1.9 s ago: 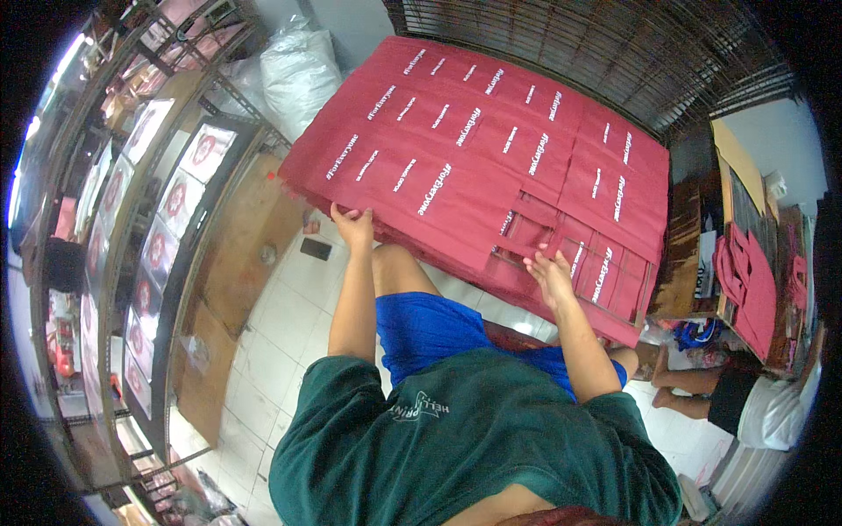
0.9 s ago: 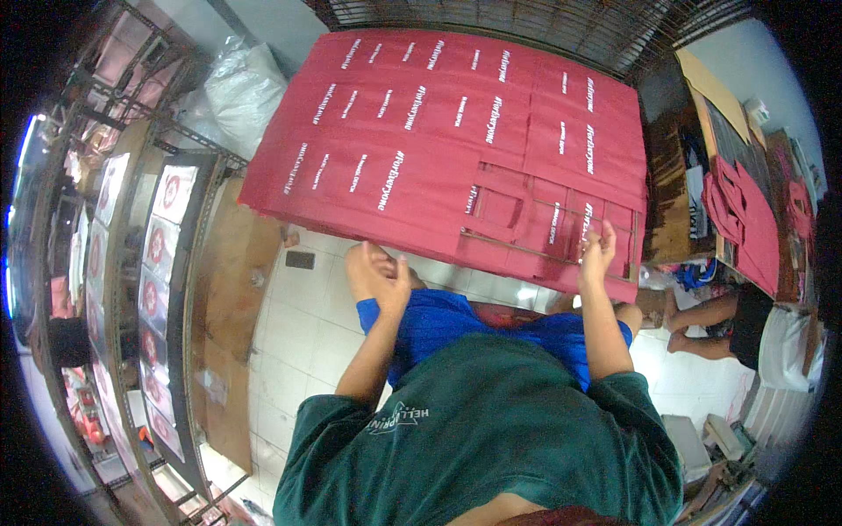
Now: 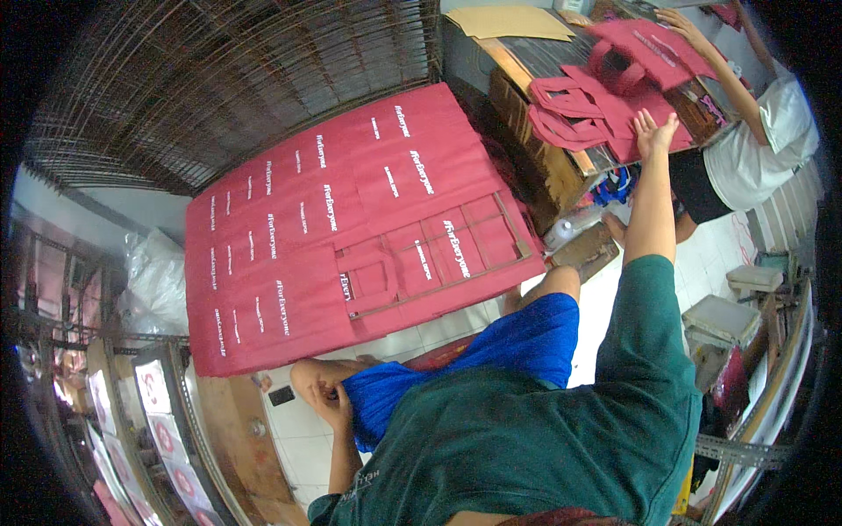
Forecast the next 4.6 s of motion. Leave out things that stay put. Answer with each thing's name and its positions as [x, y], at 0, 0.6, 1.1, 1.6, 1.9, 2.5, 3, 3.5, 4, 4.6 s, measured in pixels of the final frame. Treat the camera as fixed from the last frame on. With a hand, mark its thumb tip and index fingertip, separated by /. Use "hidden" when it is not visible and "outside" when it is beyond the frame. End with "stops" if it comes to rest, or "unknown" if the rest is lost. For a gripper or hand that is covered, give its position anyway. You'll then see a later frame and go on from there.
red printed tote bag: [631, 118] [588, 80] [458, 236] [341, 251] [358, 291] [342, 291] [346, 290] [341, 287] stops
left hand: [336, 383]/[318, 373] [405, 344]/[392, 325] [361, 288]/[396, 270] [300, 304]/[302, 291] [330, 337]/[328, 333] [326, 339]/[319, 340] [330, 333]/[319, 340] [329, 336]/[302, 346] [332, 337]/[304, 341] [324, 341]/[298, 350]
right hand: [670, 111]/[663, 116] [624, 48]/[622, 14] [480, 114]/[444, 70] [470, 247]/[437, 237] [450, 262]/[446, 254] [437, 257]/[434, 239] [462, 240]/[461, 236] [466, 244]/[468, 229] [469, 247]/[473, 229] [468, 251]/[481, 228]

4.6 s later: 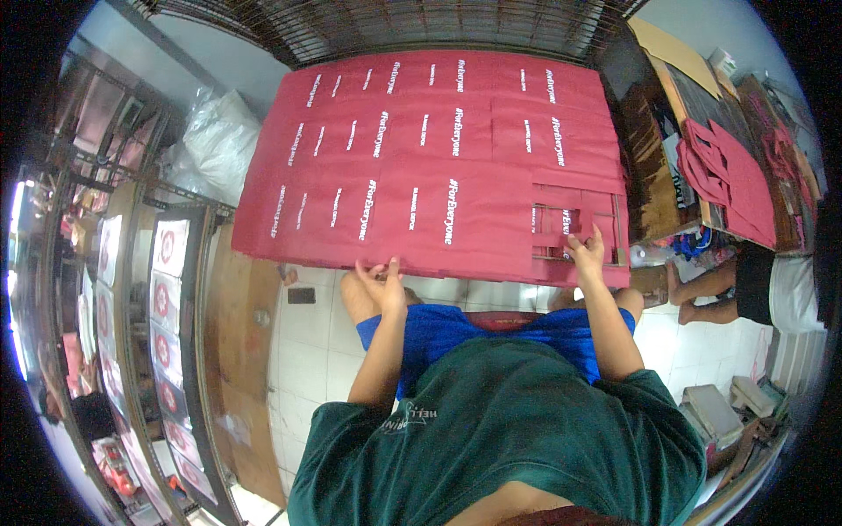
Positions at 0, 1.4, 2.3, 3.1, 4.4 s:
red printed tote bag: [739, 181] [742, 177] [683, 228] [575, 229] [562, 223]
left hand: [395, 261]/[359, 260] [376, 291]/[354, 280] [554, 201]/[587, 209] [494, 257]/[480, 222] [482, 229]/[462, 202]
right hand: [570, 235]/[587, 220] [731, 191]/[734, 185] [787, 189]/[781, 134] [661, 258]/[669, 218] [659, 262]/[661, 263]

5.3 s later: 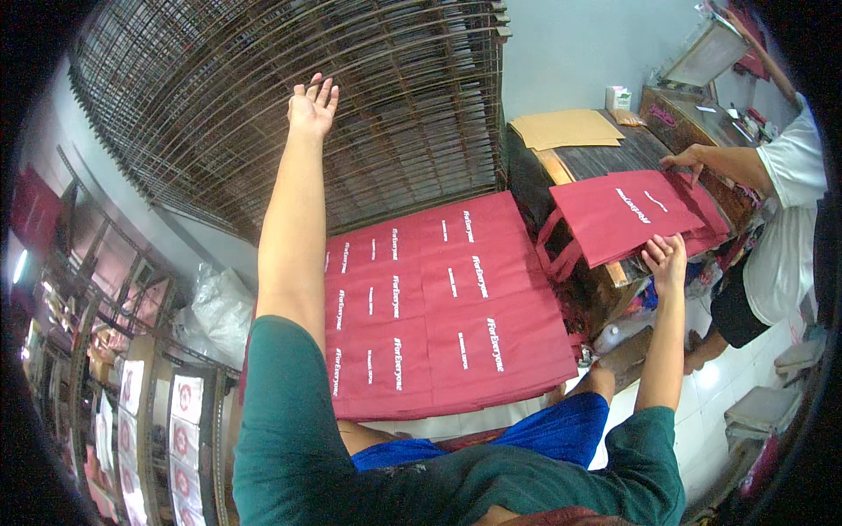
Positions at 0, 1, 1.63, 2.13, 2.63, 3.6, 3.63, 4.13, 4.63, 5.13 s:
red printed tote bag: [626, 213] [657, 227] [656, 325] [429, 285] [389, 287] [266, 265] [272, 266] [301, 267] [298, 265] [288, 269]
metal wire drying rack shelf: [316, 118] [397, 257] [391, 316] stops
left hand: [292, 85]/[306, 79] [341, 278]/[343, 278] [479, 407]/[472, 379] [421, 272]/[431, 261] [338, 287]/[333, 263] [353, 442]/[343, 432] [358, 444]/[349, 436] stops
right hand: [666, 233]/[673, 230] [715, 215]/[721, 208] [720, 254]/[724, 244] [509, 340]/[526, 293] [520, 342]/[504, 327] [295, 277]/[301, 258] [299, 277]/[306, 258] [330, 266]/[334, 253] [328, 264]/[332, 252] [286, 272]/[286, 261]

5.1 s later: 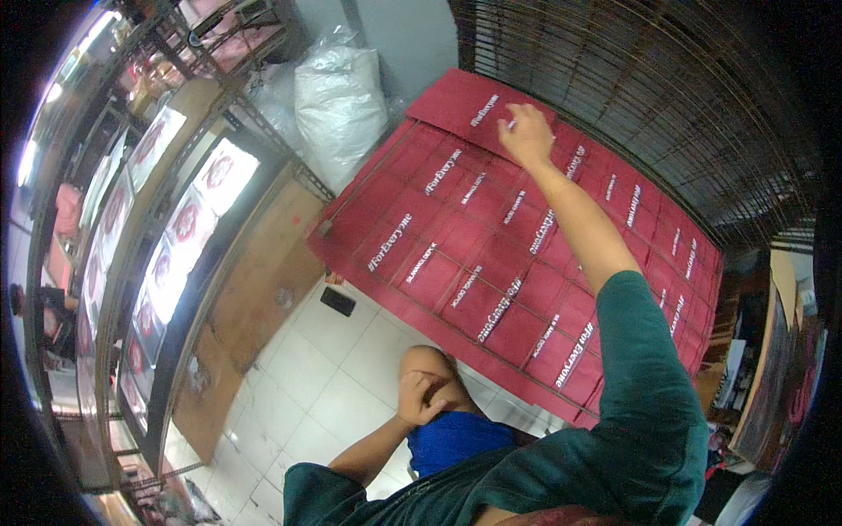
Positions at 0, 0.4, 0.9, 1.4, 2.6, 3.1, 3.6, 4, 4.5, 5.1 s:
red printed tote bag: hidden hidden hidden hidden hidden hidden hidden [698, 507] [699, 384] [604, 155]
left hand: [448, 401]/[442, 381] [440, 396]/[435, 383] [441, 391]/[433, 382] [474, 413]/[465, 407] [635, 407]/[646, 419] [683, 401]/[685, 394] [701, 410]/[702, 397] [661, 376]/[670, 337] [651, 305]/[671, 254] [495, 283]/[463, 236]
right hand: [502, 123]/[510, 110] [461, 443]/[433, 448] [771, 380]/[772, 379] [769, 414]/[765, 412] unknown

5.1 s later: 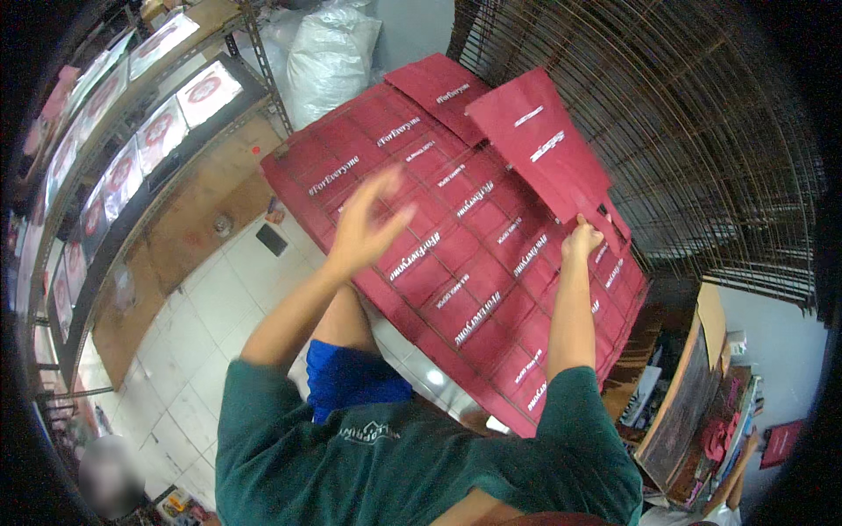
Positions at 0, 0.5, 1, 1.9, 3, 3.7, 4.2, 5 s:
red printed tote bag: [545, 147] [518, 150] stops
red printed tote bag: hidden hidden hidden [720, 423] [723, 433] [660, 427] [570, 417] [611, 205]
left hand: [415, 215]/[398, 171] [349, 336]/[342, 319] [348, 334]/[341, 319] [333, 329]/[330, 314] [466, 384]/[473, 364] [625, 362]/[634, 329] [574, 365]/[605, 323] [380, 326]/[358, 277]
right hand: [578, 215]/[608, 211] [563, 203]/[576, 203] [560, 208]/[577, 216] [662, 383]/[679, 387] [736, 434]/[741, 427] [669, 484]/[680, 466] [569, 463]/[569, 444] [618, 286]/[627, 285]

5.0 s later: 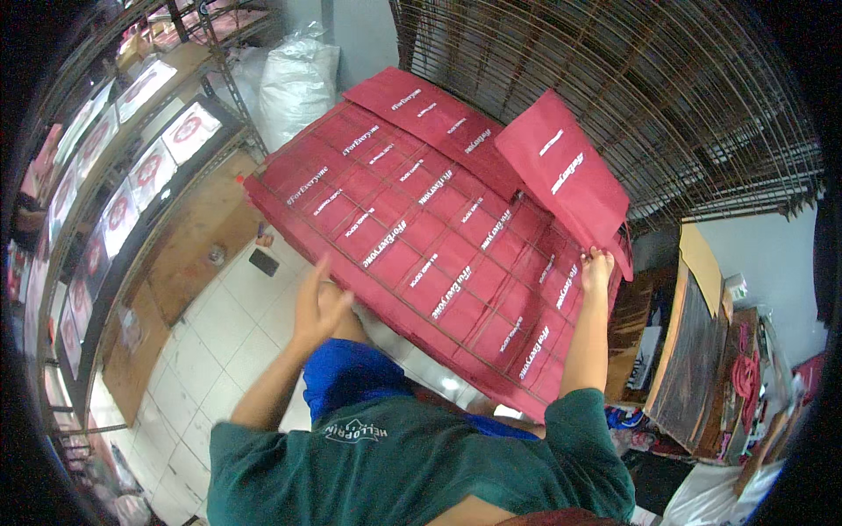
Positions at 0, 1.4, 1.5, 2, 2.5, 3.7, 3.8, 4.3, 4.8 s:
red printed tote bag: [563, 168] [529, 181] [532, 181] [538, 186] stops
left hand: [353, 302]/[330, 261] [351, 350]/[343, 334] [350, 350]/[343, 334] [346, 351]/[340, 335] [344, 352]/[338, 336] [344, 347]/[338, 330] [343, 348]/[337, 331] [346, 346]/[340, 332] [519, 330]/[537, 362]
right hand: [592, 247]/[601, 244] [571, 227]/[582, 224] [570, 228]/[582, 231] [594, 292]/[614, 291] [595, 249]/[596, 248] [675, 390]/[697, 385] [677, 381]/[697, 372] [683, 379]/[693, 370] [744, 379]/[749, 365]

